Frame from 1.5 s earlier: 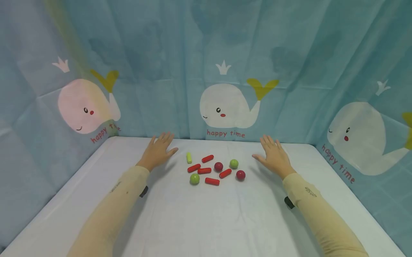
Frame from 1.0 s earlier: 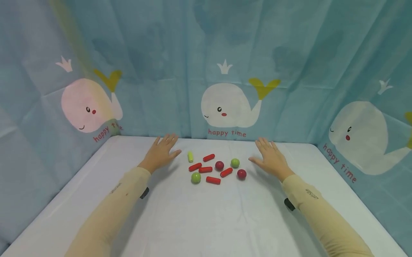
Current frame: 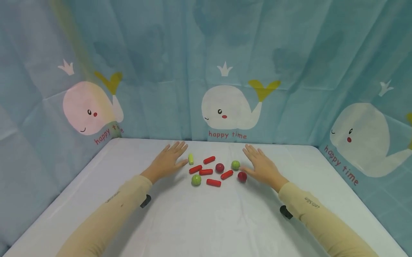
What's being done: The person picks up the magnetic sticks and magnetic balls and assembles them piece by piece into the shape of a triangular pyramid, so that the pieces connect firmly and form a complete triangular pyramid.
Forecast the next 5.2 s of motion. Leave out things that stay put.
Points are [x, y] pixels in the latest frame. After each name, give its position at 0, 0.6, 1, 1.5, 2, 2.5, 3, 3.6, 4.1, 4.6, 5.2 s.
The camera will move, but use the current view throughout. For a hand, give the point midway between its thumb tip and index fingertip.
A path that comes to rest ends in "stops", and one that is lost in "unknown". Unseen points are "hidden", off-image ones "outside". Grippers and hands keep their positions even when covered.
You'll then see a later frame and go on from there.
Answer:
right hand: [238, 160] [232, 164] [231, 165] [226, 163] [225, 155] [221, 155] [218, 156] [216, 160] [214, 163] [213, 168] [214, 169]

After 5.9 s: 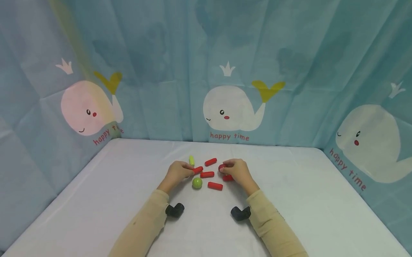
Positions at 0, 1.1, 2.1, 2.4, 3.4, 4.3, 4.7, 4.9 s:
red magnetic stick: [197, 170] [200, 165] [206, 168] stops
left hand: [189, 173] [192, 167] [198, 168] stops

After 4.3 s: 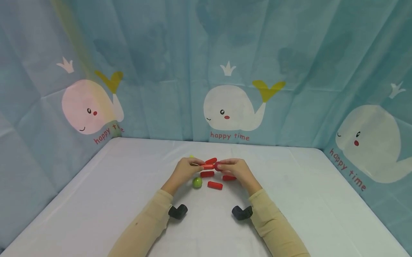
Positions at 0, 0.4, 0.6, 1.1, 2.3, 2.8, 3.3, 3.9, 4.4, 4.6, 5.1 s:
green magnetic ball: [197, 183] [197, 183] [197, 183] [197, 183] [197, 183] [198, 182] [198, 182] [194, 172] [194, 166] stops
left hand: [200, 167] [200, 167] [198, 167] [195, 168] [196, 179] [196, 182] [196, 182] [192, 172] [192, 164] stops

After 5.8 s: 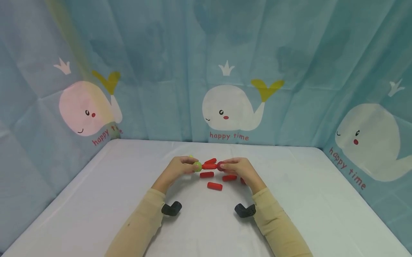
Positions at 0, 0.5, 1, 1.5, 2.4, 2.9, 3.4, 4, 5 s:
red magnetic stick: [209, 166] [210, 168] [211, 169] [214, 171] [221, 168] stops
red magnetic ball: [220, 166] [221, 169] [222, 174] [226, 177] [230, 176] stops
green magnetic ball: [198, 166] [198, 166] [200, 165] [204, 166] [212, 161] stops
left hand: [194, 165] [194, 165] [197, 164] [201, 165] [201, 166] [201, 171] [201, 173] [199, 178] [194, 178]
right hand: [217, 164] [216, 168] [216, 172] [215, 174] [218, 169] stops

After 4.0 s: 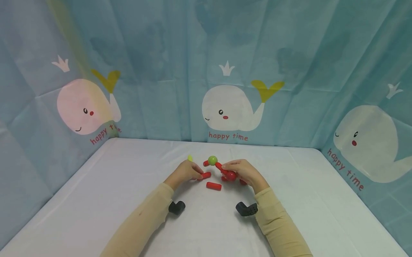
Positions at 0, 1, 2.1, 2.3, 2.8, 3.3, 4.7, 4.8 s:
red magnetic stick: [221, 168] [220, 169] [218, 171] [218, 171] [219, 172] [218, 172] stops
green magnetic ball: [212, 161] [211, 161] [210, 164] [209, 164] [210, 165] [210, 165] [207, 168] [207, 168]
red magnetic stick: [205, 176] [200, 174] [199, 169] [199, 170] [201, 170] [200, 171] [199, 174] [199, 174]
left hand: [199, 177] [193, 178] [192, 171] [192, 172] [194, 172] [193, 173] [191, 177] [191, 177]

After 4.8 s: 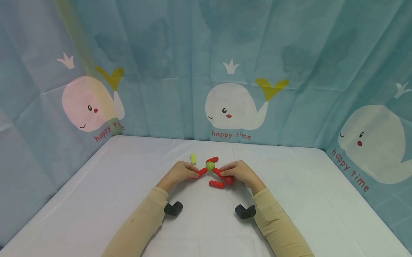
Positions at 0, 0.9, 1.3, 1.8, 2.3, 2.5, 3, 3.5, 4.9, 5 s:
left hand: [194, 175] [204, 178] [210, 185] [204, 191] [206, 189] [207, 189] [207, 188] [203, 180] [189, 174] [189, 174]
right hand: [217, 173] [216, 175] [217, 175] [220, 181] [223, 184] [223, 183] [222, 184] [222, 184] [239, 164] [239, 164]

